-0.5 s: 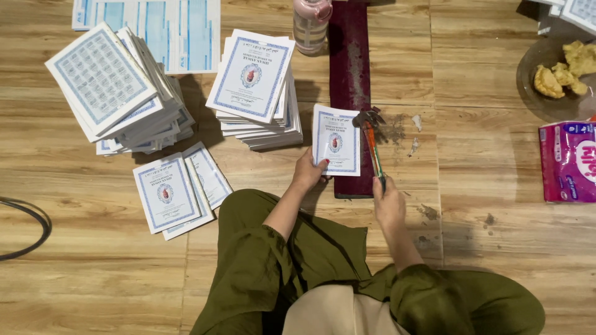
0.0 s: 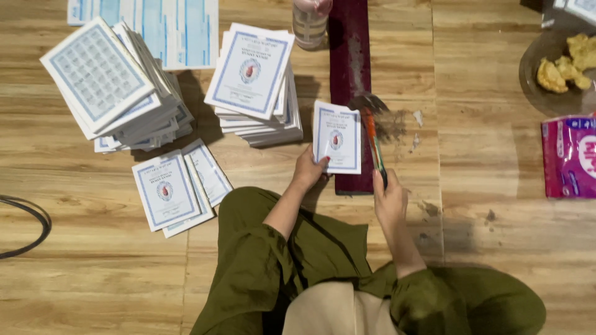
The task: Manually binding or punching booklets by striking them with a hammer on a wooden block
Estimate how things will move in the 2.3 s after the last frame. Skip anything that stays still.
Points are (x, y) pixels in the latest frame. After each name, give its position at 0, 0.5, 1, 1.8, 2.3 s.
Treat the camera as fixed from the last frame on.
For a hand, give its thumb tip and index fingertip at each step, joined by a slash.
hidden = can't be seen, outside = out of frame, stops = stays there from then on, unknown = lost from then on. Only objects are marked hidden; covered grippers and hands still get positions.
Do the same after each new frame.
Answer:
claw hammer with orange and green handle: (373, 138) (372, 138) (384, 161) (405, 168) (396, 171)
white booklet with blue border: (337, 139) (337, 137) (334, 118) (323, 139) (171, 196)
left hand: (332, 159)/(322, 144) (328, 157)/(319, 142) (329, 138)/(314, 125) (313, 164)/(306, 147) (157, 215)/(129, 206)
right hand: (377, 173)/(378, 181) (380, 167)/(380, 173) (387, 199)/(385, 206) (403, 205)/(395, 210) (398, 208)/(389, 215)

